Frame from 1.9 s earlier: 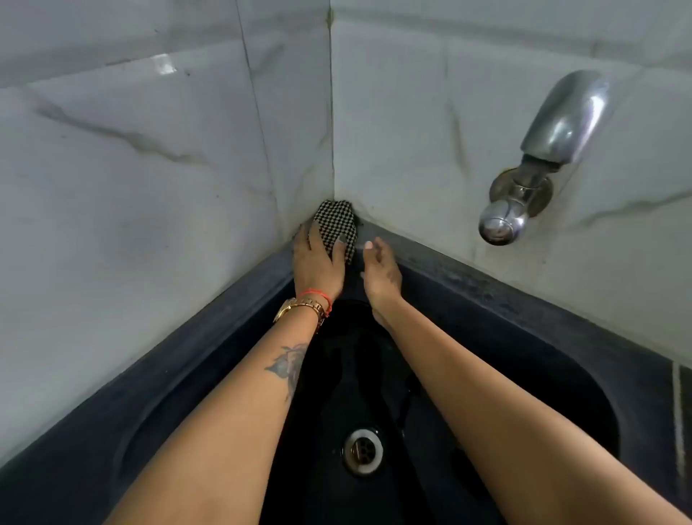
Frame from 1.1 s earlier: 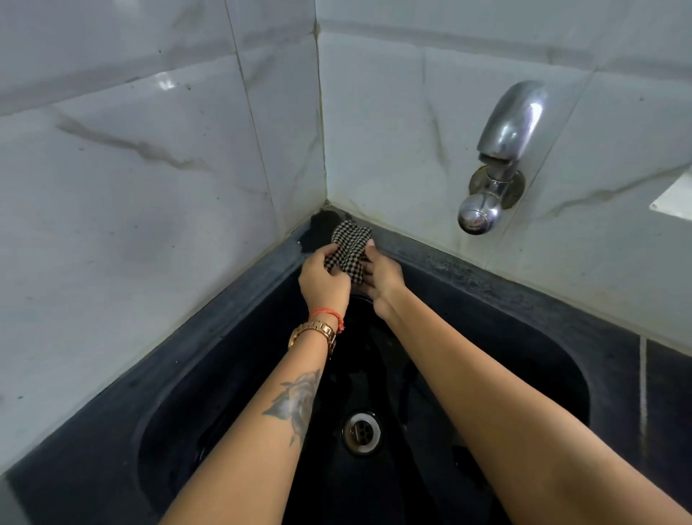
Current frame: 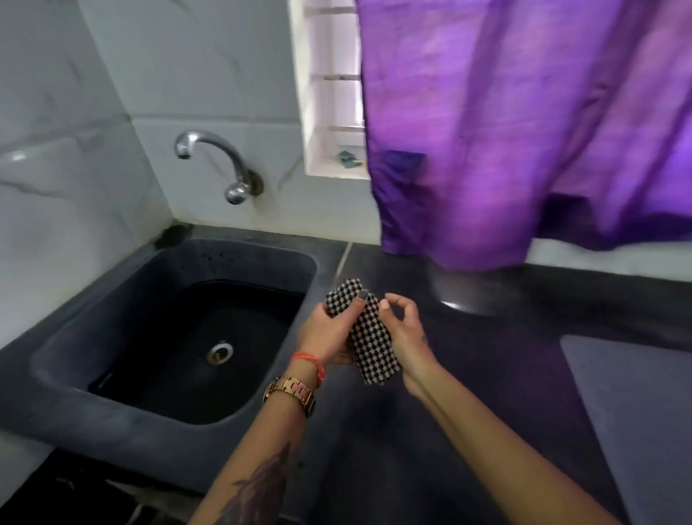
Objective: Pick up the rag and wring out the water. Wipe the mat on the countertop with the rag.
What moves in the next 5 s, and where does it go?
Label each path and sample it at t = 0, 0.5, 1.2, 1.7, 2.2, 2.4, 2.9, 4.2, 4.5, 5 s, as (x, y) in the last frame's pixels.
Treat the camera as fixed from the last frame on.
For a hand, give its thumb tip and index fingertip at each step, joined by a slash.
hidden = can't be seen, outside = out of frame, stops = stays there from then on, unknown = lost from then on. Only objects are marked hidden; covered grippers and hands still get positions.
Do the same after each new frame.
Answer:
black-and-white checkered rag: (365, 330) (583, 425) outside outside outside outside outside outside outside outside
left hand: (363, 297)/(352, 311) (569, 378)/(572, 390) outside (584, 404)/(549, 376) (578, 402)/(550, 379) (578, 401)/(550, 380) (580, 400)/(550, 381) (597, 401)/(552, 383) (595, 399)/(544, 367) (583, 393)/(537, 362)
right hand: (379, 302)/(381, 297) (601, 397)/(592, 372) outside outside outside outside outside outside outside outside

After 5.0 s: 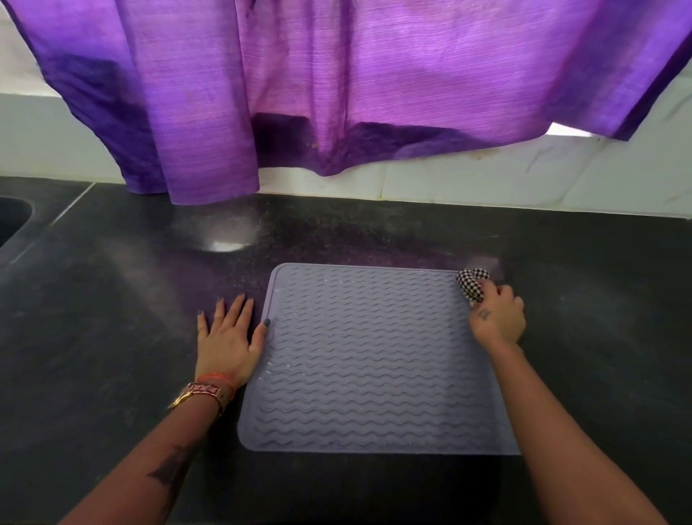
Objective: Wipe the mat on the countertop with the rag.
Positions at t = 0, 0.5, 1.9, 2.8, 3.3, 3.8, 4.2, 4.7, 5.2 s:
black-and-white checkered rag: (474, 287) (467, 272) (472, 269) (461, 277) (424, 271) (431, 270) (421, 257) (417, 274) (399, 277)
right hand: (479, 304)/(484, 286) (472, 287)/(473, 265) (474, 285)/(477, 263) (465, 293)/(466, 274) (424, 285)/(425, 272) (427, 288)/(432, 268) (431, 271)/(427, 241) (421, 280)/(425, 275) (399, 288)/(396, 284)

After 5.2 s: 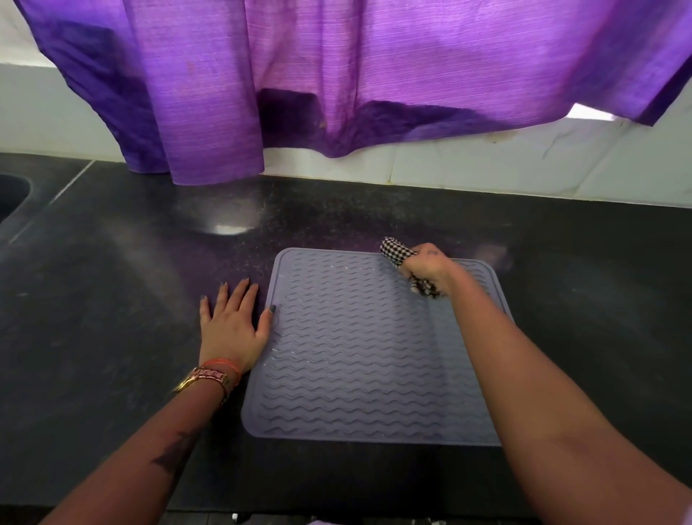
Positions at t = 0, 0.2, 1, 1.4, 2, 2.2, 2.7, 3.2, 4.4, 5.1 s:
black-and-white checkered rag: (407, 264) (390, 265) (429, 270) (424, 265) (394, 260) (374, 260) (365, 255) (305, 265) (283, 269) (283, 268)
right hand: (406, 275)/(403, 271) (387, 279)/(379, 266) (433, 284)/(440, 269) (418, 282)/(422, 254) (390, 273)/(395, 246) (360, 286)/(369, 250) (365, 272)/(365, 239) (310, 286)/(299, 251) (300, 281)/(272, 261) (276, 279)/(276, 261)

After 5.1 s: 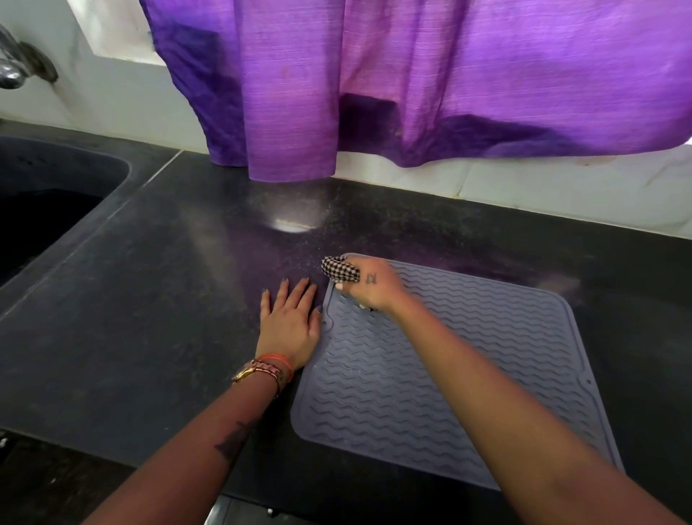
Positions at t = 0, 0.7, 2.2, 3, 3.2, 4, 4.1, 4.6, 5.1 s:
black-and-white checkered rag: (343, 273) (362, 296) (378, 305) (342, 320) (338, 340) (341, 374) (358, 347) (315, 385) (305, 404)
right hand: (335, 283)/(336, 265) (346, 285)/(360, 268) (379, 296)/(354, 272) (351, 347)/(326, 316) (348, 357)/(319, 336) (338, 378)/(310, 347) (343, 343)/(335, 308) (333, 397)/(300, 375) (319, 420)/(286, 396)

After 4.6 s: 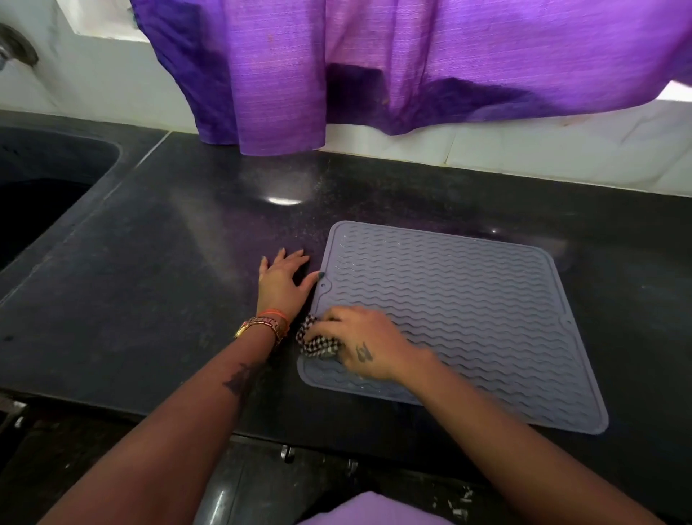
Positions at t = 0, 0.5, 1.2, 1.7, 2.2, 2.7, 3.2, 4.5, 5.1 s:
black-and-white checkered rag: (319, 337) (310, 354) (322, 349) (346, 325) (324, 360) (349, 335) (354, 373) (417, 343) (450, 389)
left hand: (318, 269)/(306, 253) (323, 272)/(315, 258) (326, 275)/(319, 259) (326, 276)/(319, 260) (327, 275)/(319, 261) (328, 275)/(319, 260) (330, 278)/(319, 262) stops
right hand: (336, 347)/(304, 329) (325, 367)/(293, 347) (337, 373)/(301, 344) (359, 350)/(328, 320) (347, 372)/(308, 345) (374, 354)/(342, 334) (383, 395)/(342, 381) (441, 374)/(411, 351) (480, 413)/(442, 401)

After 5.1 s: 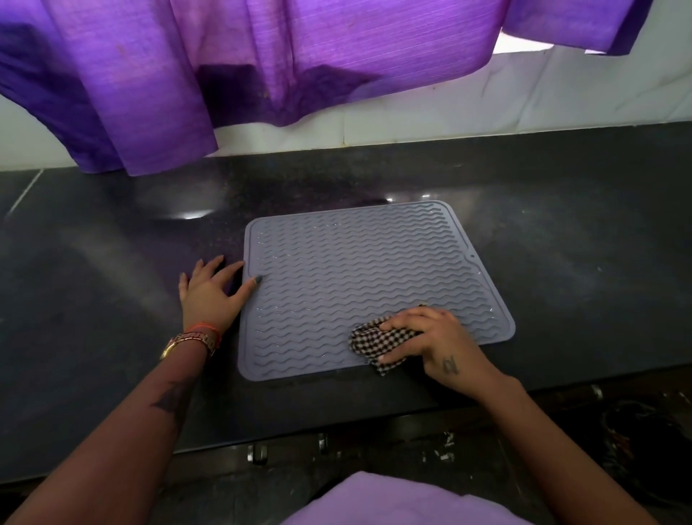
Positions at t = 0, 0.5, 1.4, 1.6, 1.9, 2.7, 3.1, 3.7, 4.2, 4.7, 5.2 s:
black-and-white checkered rag: (384, 342) (363, 336) (399, 340) (428, 334) (418, 309) (389, 327) (358, 350) (358, 344) (436, 335) (408, 320) (497, 290)
right hand: (414, 354)/(379, 354) (401, 357)/(359, 349) (424, 351)/(396, 354) (458, 352)/(427, 348) (441, 342)/(412, 316) (401, 332)/(385, 302) (374, 354)/(355, 327) (378, 349)/(360, 324) (455, 343)/(438, 324) (424, 331)/(414, 304) (490, 284)/(508, 263)

